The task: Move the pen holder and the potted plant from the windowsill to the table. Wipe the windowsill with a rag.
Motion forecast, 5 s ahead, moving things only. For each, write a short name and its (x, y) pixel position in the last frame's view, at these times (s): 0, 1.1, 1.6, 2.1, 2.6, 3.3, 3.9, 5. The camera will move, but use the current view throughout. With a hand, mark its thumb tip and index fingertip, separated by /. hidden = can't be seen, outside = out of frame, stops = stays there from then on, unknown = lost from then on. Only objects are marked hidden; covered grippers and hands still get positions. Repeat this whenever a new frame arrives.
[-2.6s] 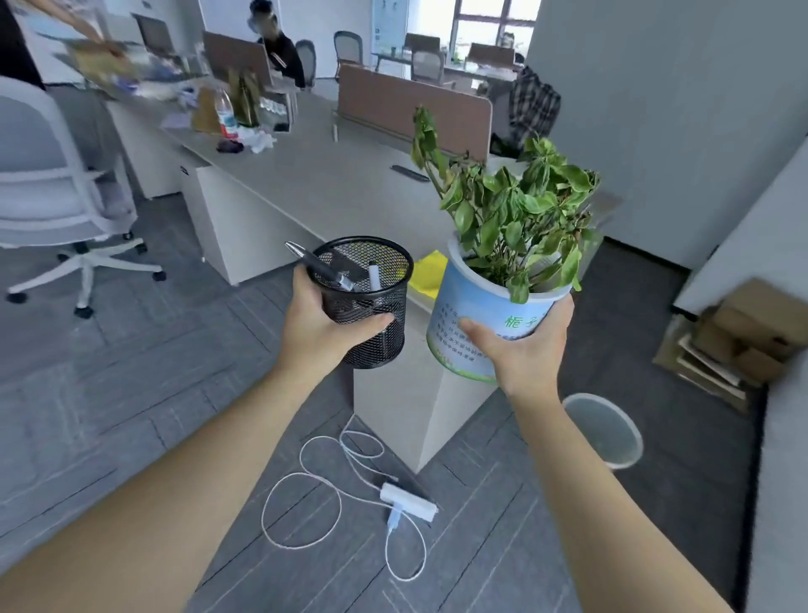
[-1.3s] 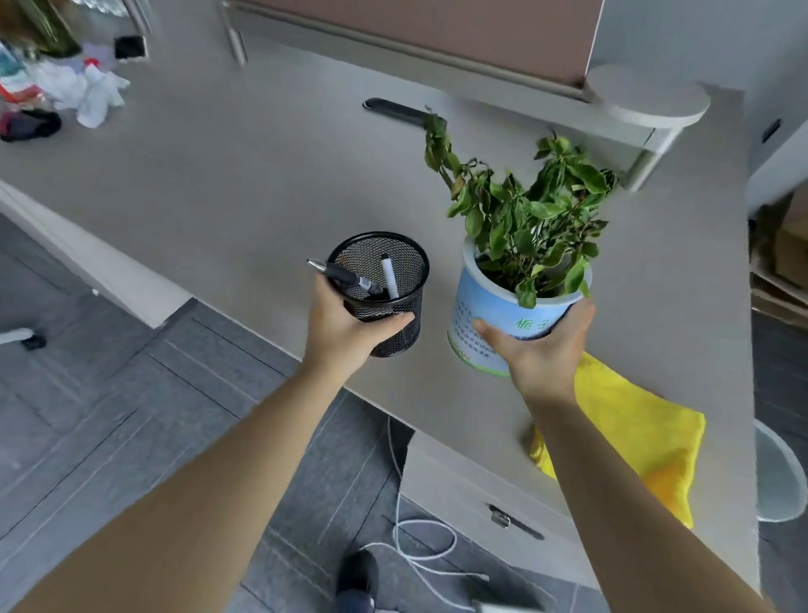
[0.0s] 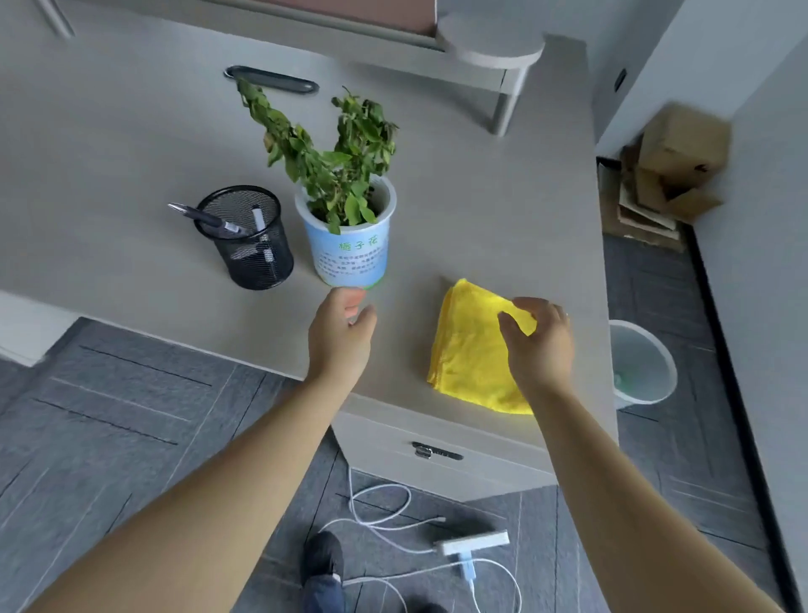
yellow rag: (486, 348) (663, 375) outside hidden hidden outside outside outside
left hand: (365, 304)/(362, 291) (624, 307)/(610, 306) outside unknown
right hand: (500, 313)/(511, 299) (751, 377)/(770, 366) outside unknown

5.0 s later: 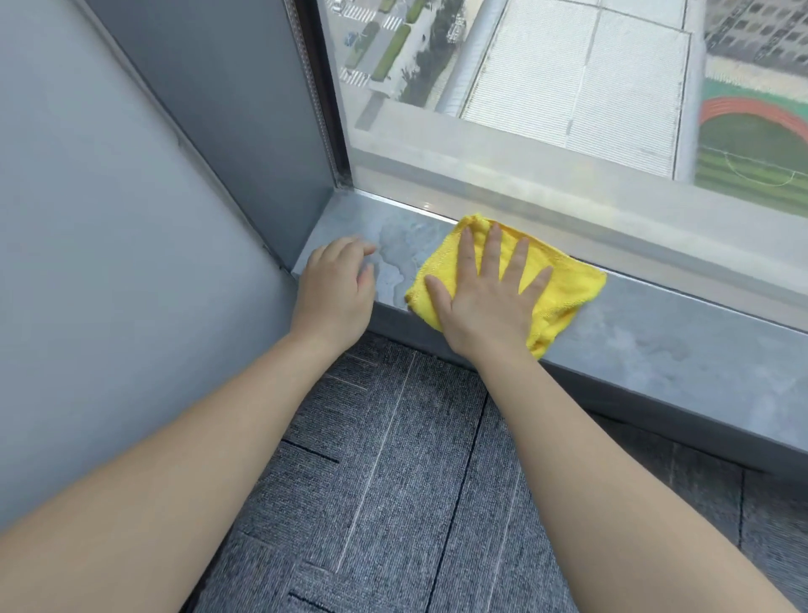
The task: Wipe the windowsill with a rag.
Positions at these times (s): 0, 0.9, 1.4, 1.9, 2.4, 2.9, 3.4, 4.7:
yellow rag: (502, 284) (427, 253) (503, 296) (430, 253) (417, 248) (399, 273) (476, 277) (493, 288)
left hand: (365, 260)/(369, 245) (307, 281)/(312, 256) (325, 285)/(322, 263) (298, 317)/(306, 263) (293, 284)/(292, 251) (281, 267)/(298, 247) (304, 262)/(316, 246) (325, 235)/(339, 221)
right hand: (430, 273)/(469, 225) (364, 254)/(377, 206) (438, 291)/(461, 246) (365, 255)/(375, 208) (351, 252)/(376, 198) (342, 298)/(329, 256) (406, 253)/(453, 217) (431, 260)/(470, 220)

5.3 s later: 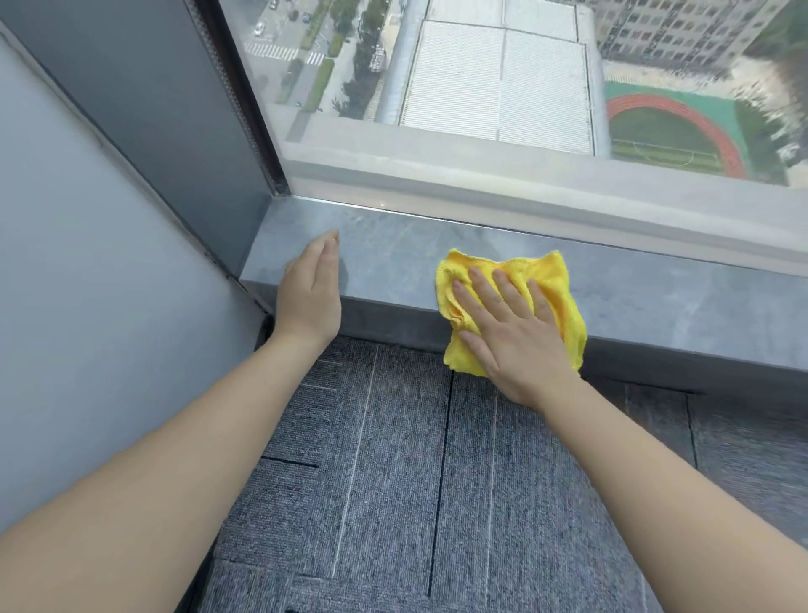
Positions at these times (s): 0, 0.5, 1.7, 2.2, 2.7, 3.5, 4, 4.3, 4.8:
yellow rag: (510, 313) (525, 284) (618, 308) (534, 285) (464, 274) (574, 289) (580, 307) (623, 300) (579, 300)
left hand: (327, 242)/(337, 231) (337, 233)/(342, 221) (412, 237)/(428, 235) (388, 222)/(395, 215) (352, 240)/(360, 227) (416, 242)/(426, 236) (447, 246)/(456, 241) (468, 249)/(469, 242) (525, 271)/(504, 259)
right hand: (462, 330)/(450, 276) (465, 258)/(511, 230) (569, 282)/(613, 258) (479, 259)/(518, 224) (409, 277)/(402, 233) (518, 253)/(565, 233) (526, 303)/(529, 263) (567, 273)/(607, 247) (524, 295)/(519, 254)

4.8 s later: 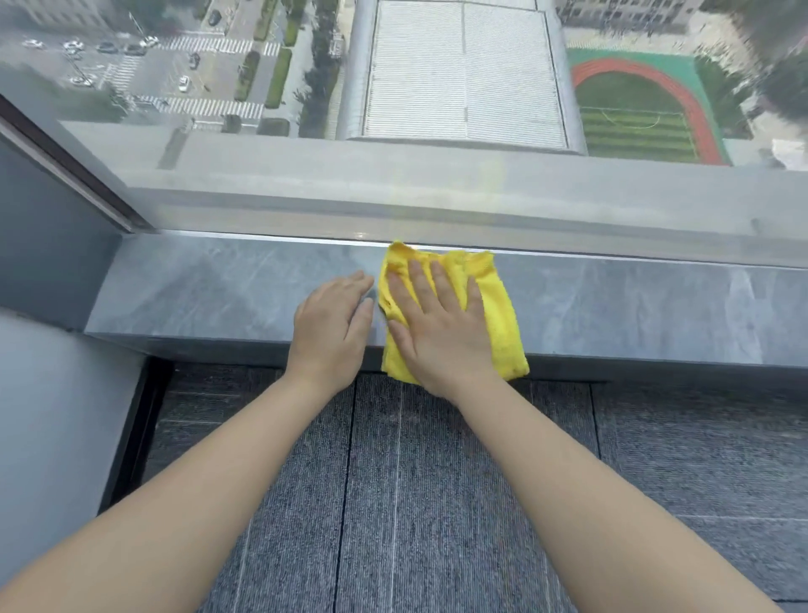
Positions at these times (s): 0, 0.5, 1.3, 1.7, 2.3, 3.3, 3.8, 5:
yellow rag: (451, 313) (575, 319) (533, 340) (612, 322) (641, 329) (644, 345) (738, 321) (746, 318)
left hand: (371, 297)/(372, 278) (423, 328)/(414, 301) (417, 311)/(407, 288) (437, 320)/(423, 291) (538, 317)/(503, 287) (560, 325)/(527, 292) (635, 327)/(591, 293) (664, 320)/(614, 278)
right hand: (389, 315)/(392, 269) (512, 306)/(552, 263) (484, 361)/(468, 330) (554, 297)/(595, 267) (586, 326)/(581, 278) (601, 363)/(575, 330) (678, 291)/(723, 268) (699, 278)/(752, 270)

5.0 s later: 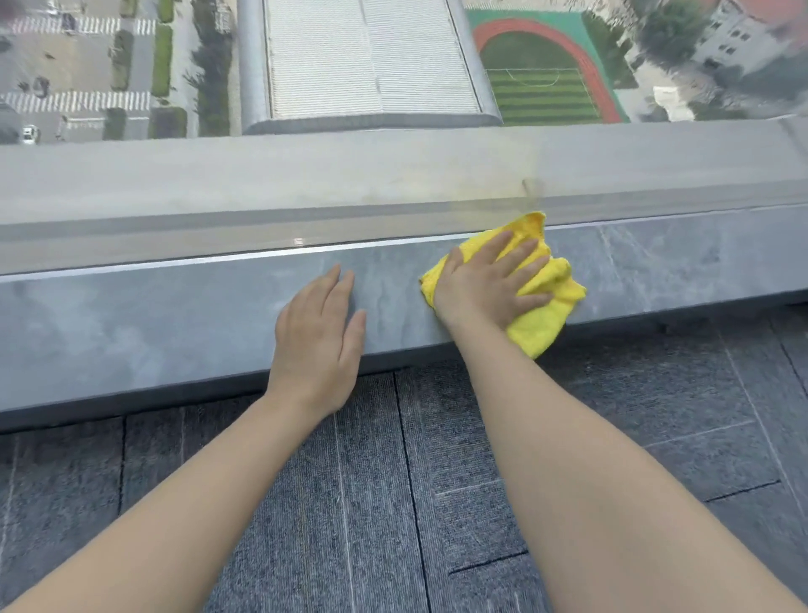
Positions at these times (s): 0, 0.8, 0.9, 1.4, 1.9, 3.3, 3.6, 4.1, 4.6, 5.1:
yellow rag: (506, 283) (596, 279) (585, 275) (592, 294) (658, 269) (666, 263) (664, 280) (748, 264) (695, 268) (770, 262)
left hand: (363, 312)/(349, 267) (483, 295)/(439, 259) (485, 298)/(441, 263) (524, 285)/(486, 264) (559, 283)/(518, 253) (600, 277)/(552, 248) (621, 269)/(573, 249) (669, 261)/(621, 241) (671, 269)/(616, 255) (723, 269)/(678, 247)
right hand: (457, 250)/(509, 233) (547, 269)/(576, 231) (535, 253)/(576, 224) (554, 312)/(522, 268) (610, 247)/(652, 223) (626, 234)/(667, 213) (616, 276)/(617, 229) (706, 249)/(733, 217) (653, 246)/(686, 212) (732, 241)/(758, 217)

